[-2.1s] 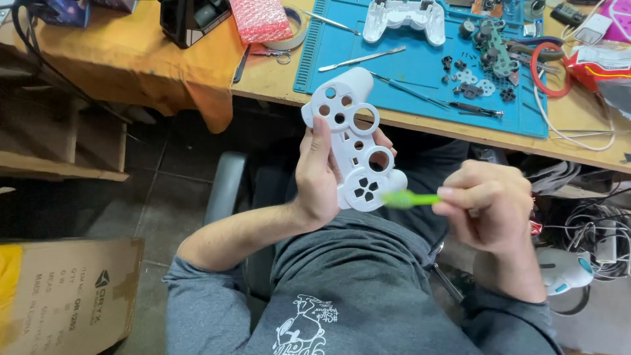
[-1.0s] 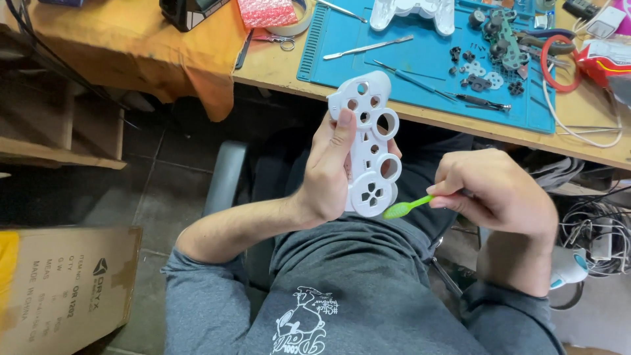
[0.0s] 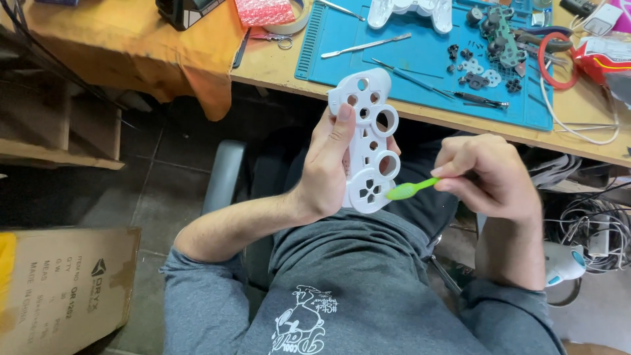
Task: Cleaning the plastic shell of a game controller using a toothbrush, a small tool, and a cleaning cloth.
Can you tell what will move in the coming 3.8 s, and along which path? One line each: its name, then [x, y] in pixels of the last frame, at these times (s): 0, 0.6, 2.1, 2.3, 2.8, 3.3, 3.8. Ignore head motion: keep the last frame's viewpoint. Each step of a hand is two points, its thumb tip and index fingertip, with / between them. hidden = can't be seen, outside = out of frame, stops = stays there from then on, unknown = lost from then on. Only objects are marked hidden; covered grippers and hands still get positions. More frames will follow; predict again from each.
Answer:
white controller front shell: [366, 142] [366, 140] [376, 149] [367, 144] [377, 149] [385, 161] [385, 164]
green toothbrush: [425, 184] [406, 183] [397, 197] [423, 188] [392, 210] [425, 181] [400, 207]
left hand: [345, 107]/[379, 110] [344, 108]/[373, 110] [359, 119]/[384, 116] [345, 111]/[378, 116] [357, 120]/[393, 118] [376, 118]/[401, 131] [380, 116]/[401, 143]
right hand: [438, 185]/[445, 178] [415, 186]/[431, 183] [404, 202]/[417, 197] [433, 190]/[446, 187] [400, 207]/[405, 207] [434, 183]/[449, 178] [409, 211]/[430, 204]

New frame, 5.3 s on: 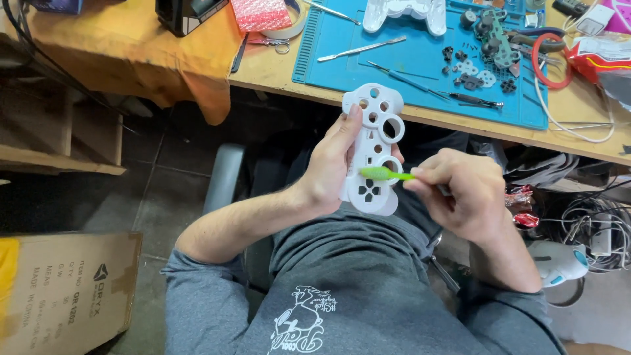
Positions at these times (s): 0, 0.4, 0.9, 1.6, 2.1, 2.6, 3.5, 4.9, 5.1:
white controller front shell: [372, 150] [372, 149] [370, 148] [378, 158] [383, 166] [385, 169] [385, 180] [386, 156] [388, 156]
green toothbrush: [400, 176] [397, 177] [396, 192] [404, 184] [409, 159] [399, 185] [423, 141] [410, 166] [402, 182]
left hand: [358, 109]/[389, 126] [358, 109]/[389, 127] [355, 109]/[387, 125] [356, 109]/[405, 137] [364, 115]/[413, 141] [373, 123]/[411, 134] [367, 121]/[414, 177] [360, 117]/[409, 135] [361, 120]/[410, 138]
right hand: [408, 181]/[414, 178] [406, 185]/[413, 179] [404, 198]/[411, 196] [413, 187]/[418, 183] [417, 164]/[431, 163] [403, 186]/[414, 186] [433, 151]/[448, 148] [420, 171]/[427, 168] [411, 185]/[417, 184]

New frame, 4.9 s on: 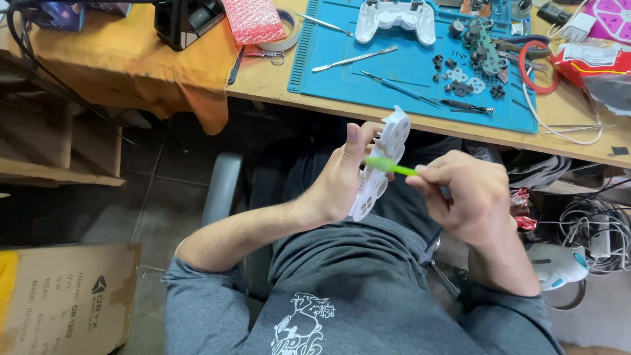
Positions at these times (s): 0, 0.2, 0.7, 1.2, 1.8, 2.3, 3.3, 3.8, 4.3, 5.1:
white controller front shell: [380, 161] [382, 161] [380, 158] [373, 167] [375, 147] [349, 152] [353, 131] [356, 136] [348, 152] [304, 208]
green toothbrush: [404, 171] [398, 186] [400, 180] [425, 168] [431, 158] [413, 177] [398, 96] [403, 98] stops
blue-handled metal pry tool: [400, 89] [400, 89] [400, 89] [400, 89] [400, 89] [400, 89] [400, 89] [400, 89] [492, 106] [438, 233]
left hand: [353, 124]/[402, 140] [355, 127]/[403, 143] [353, 125]/[402, 137] [356, 128]/[398, 143] [369, 178]/[382, 134] [331, 173]/[348, 136] [349, 158]/[362, 118] [349, 173]/[364, 118] [338, 199]/[344, 131] [361, 260]/[373, 184]
right hand: [414, 175]/[421, 172] [406, 189]/[411, 188] [410, 187]/[416, 183] [429, 175]/[445, 170] [435, 162]/[449, 158] [417, 181]/[431, 176] [409, 99]/[408, 88] [423, 94]/[423, 94] [454, 119]/[468, 109] [362, 198]/[362, 197]

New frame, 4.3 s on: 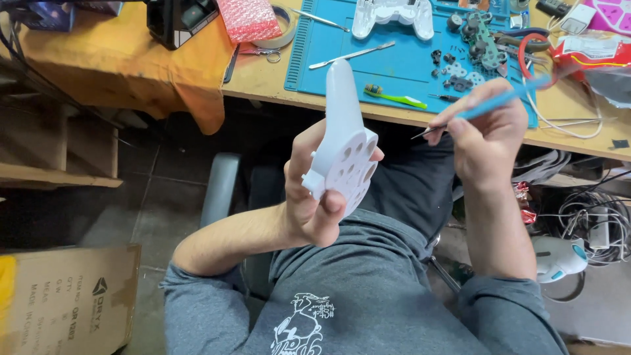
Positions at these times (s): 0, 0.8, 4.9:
white controller front shell: [345, 153] [301, 211] [322, 128]
blue-handled metal pry tool: [490, 104] [439, 228] [508, 214]
left hand: [336, 201]/[340, 131] [360, 262]/[371, 184] [317, 148]/[319, 95]
right hand: [451, 117]/[465, 106] [360, 198]/[360, 197] [513, 219]/[524, 209]

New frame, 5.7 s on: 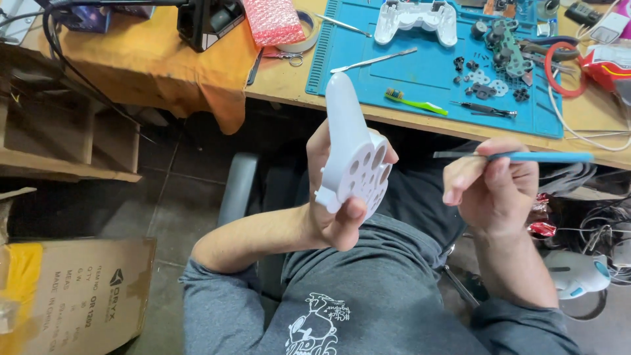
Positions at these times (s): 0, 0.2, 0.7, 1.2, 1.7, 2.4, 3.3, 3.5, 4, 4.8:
white controller front shell: [353, 158] [366, 169] [371, 171] [361, 158] [358, 179] [362, 239] stops
blue-handled metal pry tool: [537, 157] [511, 182] [498, 175] [487, 142] [492, 157] [494, 217] [487, 220] [486, 221] [484, 226] [484, 231]
left hand: [357, 206]/[348, 125] [375, 221]/[359, 141] [383, 227]/[360, 144] [365, 198]/[352, 123] [370, 234]/[345, 152] [394, 310]/[391, 203] [393, 311]/[390, 206] [390, 310]/[392, 203] [389, 311]/[386, 209] [391, 311]/[391, 204]
right hand: [501, 166]/[480, 154] [471, 181]/[451, 170] [440, 184]/[456, 166] [486, 220]/[486, 131] [547, 168]/[502, 180] [439, 222]/[458, 219] [438, 225]/[460, 223] [436, 225]/[459, 225] [436, 228]/[458, 229] [436, 230]/[457, 232]

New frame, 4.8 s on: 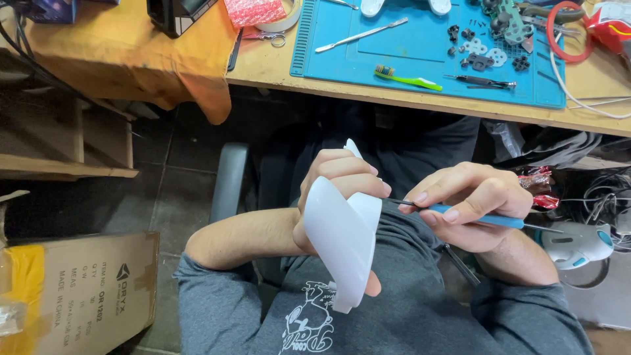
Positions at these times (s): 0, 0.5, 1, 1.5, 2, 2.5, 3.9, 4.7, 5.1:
white controller front shell: [345, 229] [343, 224] [330, 194] [329, 192] [330, 193] [331, 189] [346, 198] [341, 161] [342, 153]
blue-handled metal pry tool: [476, 216] [475, 218] [471, 223] [471, 223] [471, 228] [472, 222] [476, 218] [470, 209] [472, 208]
left hand: [378, 305]/[375, 193] [376, 299]/[372, 195] [337, 261]/[342, 174] [337, 257]/[319, 169] [340, 263]/[316, 167] [342, 256]/[330, 163] [367, 269]/[347, 171] [348, 222]/[330, 131] [347, 212]/[333, 121]
right hand: [426, 216]/[448, 218] [425, 215]/[448, 219] [423, 216]/[446, 222] [422, 215]/[445, 221] [422, 218]/[444, 224] [423, 211]/[444, 219] [423, 209]/[446, 217] [423, 199]/[445, 211] [422, 197]/[445, 210]

